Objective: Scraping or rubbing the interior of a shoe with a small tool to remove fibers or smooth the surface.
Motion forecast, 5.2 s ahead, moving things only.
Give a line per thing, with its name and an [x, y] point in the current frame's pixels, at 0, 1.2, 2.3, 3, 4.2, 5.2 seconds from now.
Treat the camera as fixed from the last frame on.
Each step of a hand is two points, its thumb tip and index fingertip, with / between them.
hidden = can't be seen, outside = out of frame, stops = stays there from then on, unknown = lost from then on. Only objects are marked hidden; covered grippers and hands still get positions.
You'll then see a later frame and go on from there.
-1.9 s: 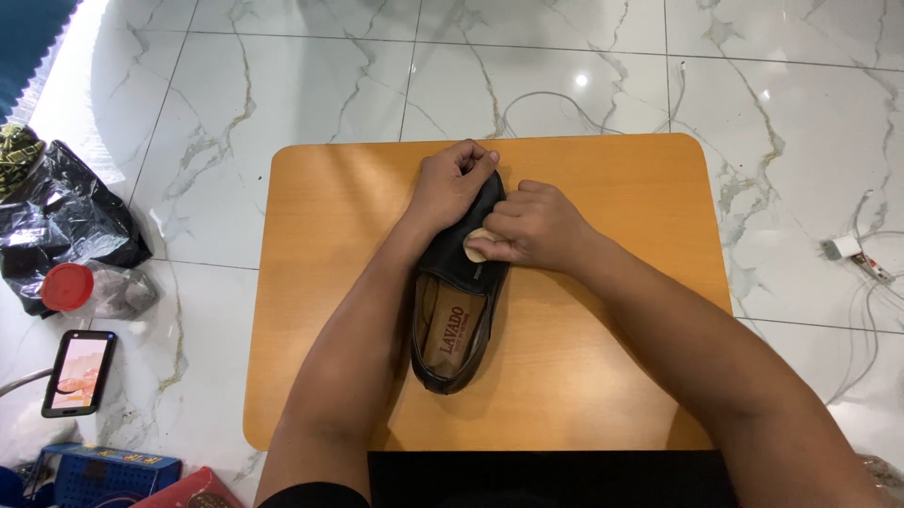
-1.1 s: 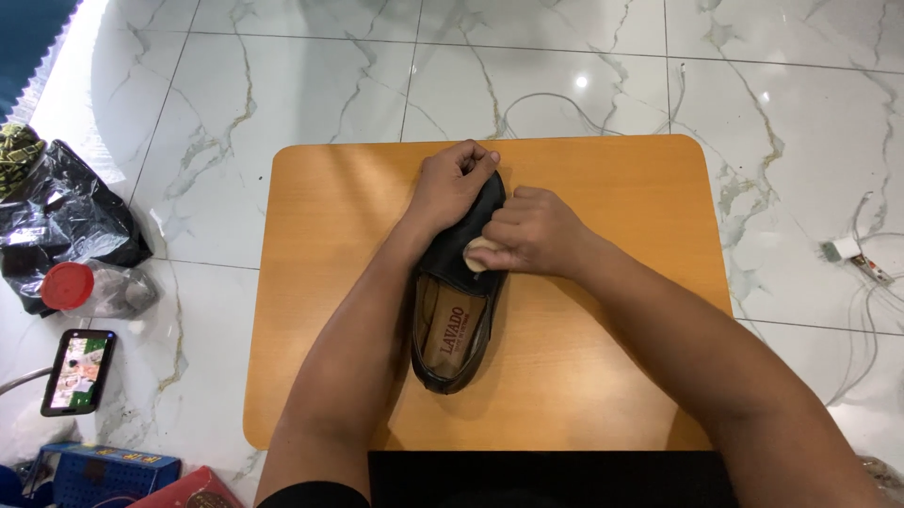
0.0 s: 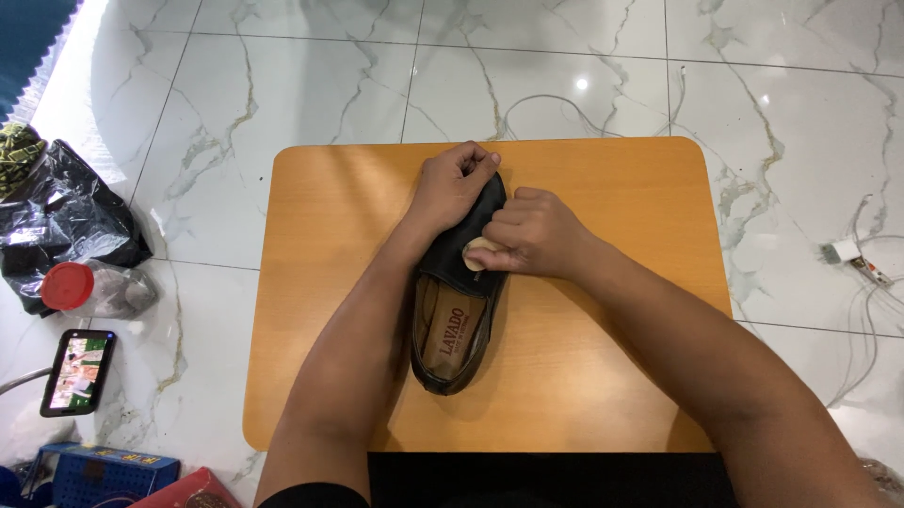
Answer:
small round beige sponge: [476, 254] [473, 267] [473, 262] [470, 277] [482, 243] [480, 249]
right hand: [468, 249]/[496, 243] [463, 260]/[490, 251] [464, 256]/[491, 246] [461, 276]/[487, 261] [472, 236]/[500, 231] [471, 242]/[496, 237]

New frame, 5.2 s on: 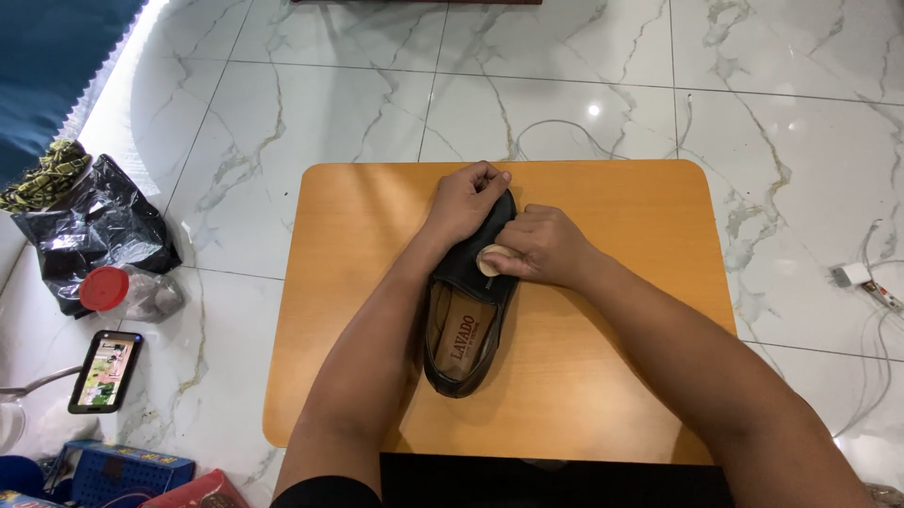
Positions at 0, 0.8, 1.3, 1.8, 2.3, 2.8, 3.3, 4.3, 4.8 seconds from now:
small round beige sponge: [490, 261] [493, 226] [488, 270] [507, 229] [503, 240] [490, 265] [487, 277] [486, 276] [499, 259]
right hand: [482, 254]/[506, 250] [496, 215]/[513, 217] [484, 251]/[508, 255] [505, 219]/[526, 217] [498, 230]/[521, 227] [486, 254]/[508, 249] [480, 265]/[504, 263] [480, 264]/[501, 262] [493, 248]/[511, 249]

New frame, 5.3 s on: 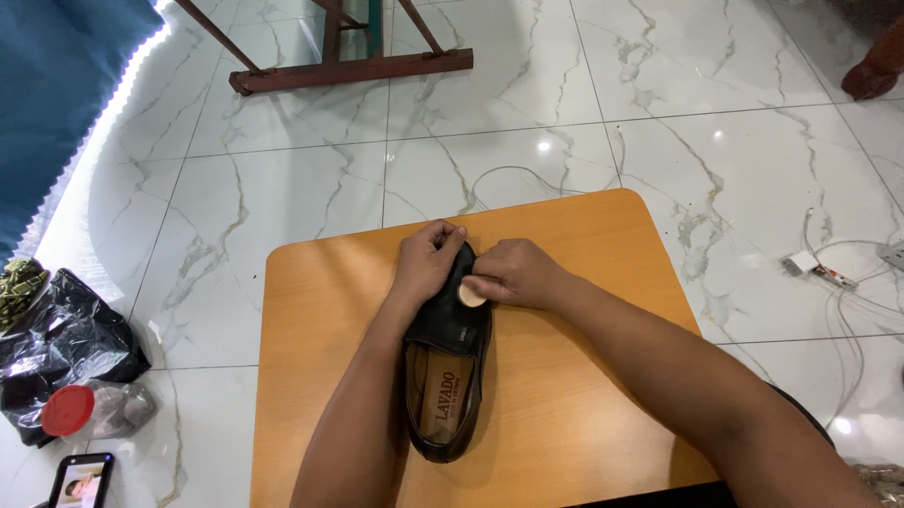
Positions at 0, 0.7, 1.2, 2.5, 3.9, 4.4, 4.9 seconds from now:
small round beige sponge: [472, 292] [450, 345] [455, 334] [454, 348] [454, 345] [457, 336] [460, 329]
right hand: [467, 278]/[490, 283] [440, 338]/[470, 329] [446, 325]/[472, 318] [444, 335]/[480, 334] [442, 332]/[471, 329] [447, 323]/[476, 323] [452, 314]/[479, 313]

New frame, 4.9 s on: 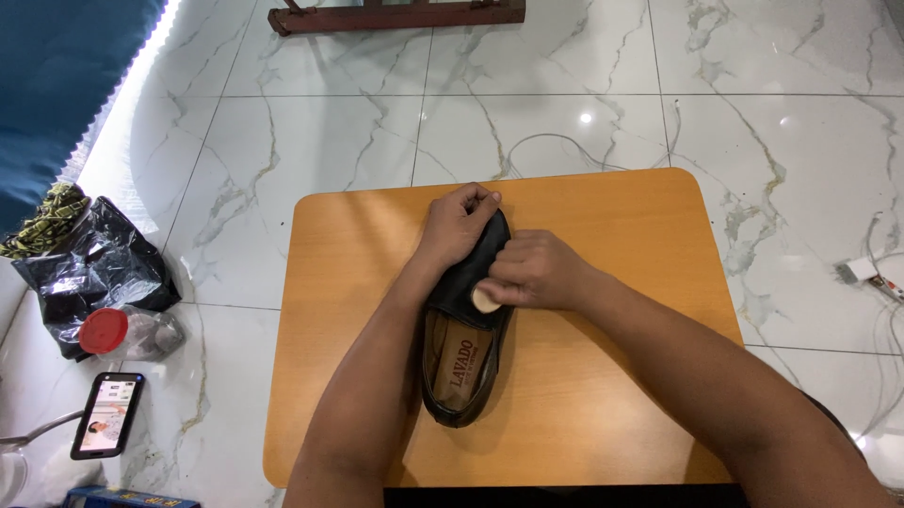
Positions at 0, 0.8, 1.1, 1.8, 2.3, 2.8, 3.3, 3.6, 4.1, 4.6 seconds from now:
small round beige sponge: [484, 298] [479, 304] [495, 268] [476, 306] [475, 305] [486, 287] [495, 268] [478, 309] [484, 293] [490, 276]
right hand: [478, 281]/[505, 284] [471, 288]/[499, 293] [492, 250]/[519, 259] [469, 289]/[494, 292] [470, 290]/[498, 292] [481, 270]/[508, 277] [492, 250]/[515, 259] [469, 294]/[499, 295] [477, 276]/[506, 279] [486, 260]/[514, 265]

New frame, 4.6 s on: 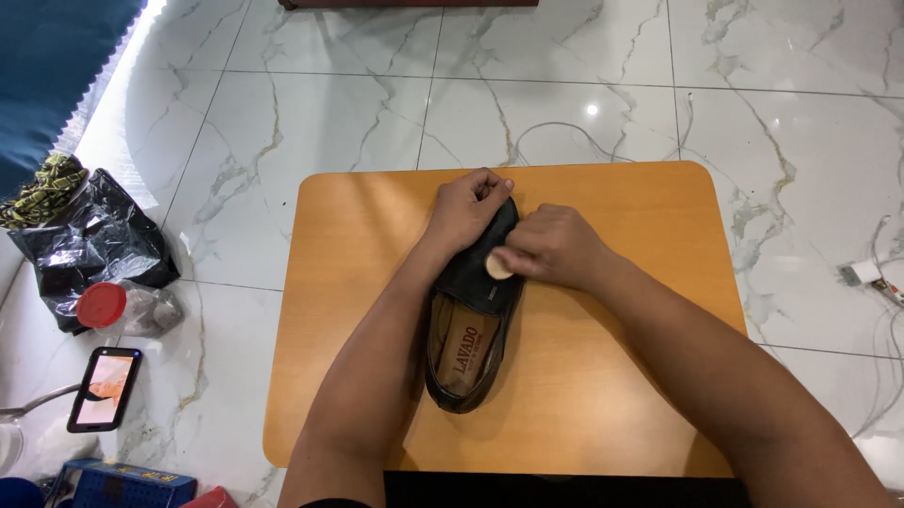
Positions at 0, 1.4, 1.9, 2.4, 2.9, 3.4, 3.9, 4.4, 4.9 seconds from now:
black leather loafer: [470, 299] [474, 300] [476, 300] [476, 297] [479, 296] [478, 294] [479, 301] [483, 280] [492, 285]
small round beige sponge: [499, 264] [510, 248] [505, 260] [536, 194] [524, 203] [521, 197] [518, 191] [527, 178] [529, 182]
left hand: [507, 177]/[504, 196] [511, 178]/[505, 195] [508, 178]/[506, 194] [509, 176]/[507, 193] [509, 173]/[506, 194] [508, 169]/[503, 192] [522, 202]/[500, 225] [506, 192]/[489, 197] [510, 190]/[494, 199]
right hand: [495, 248]/[523, 254] [506, 232]/[535, 239] [500, 245]/[534, 249] [540, 179]/[556, 193] [529, 191]/[539, 179] [512, 177]/[521, 176] [520, 182]/[532, 176] [535, 159]/[543, 158] [514, 182]/[528, 170]

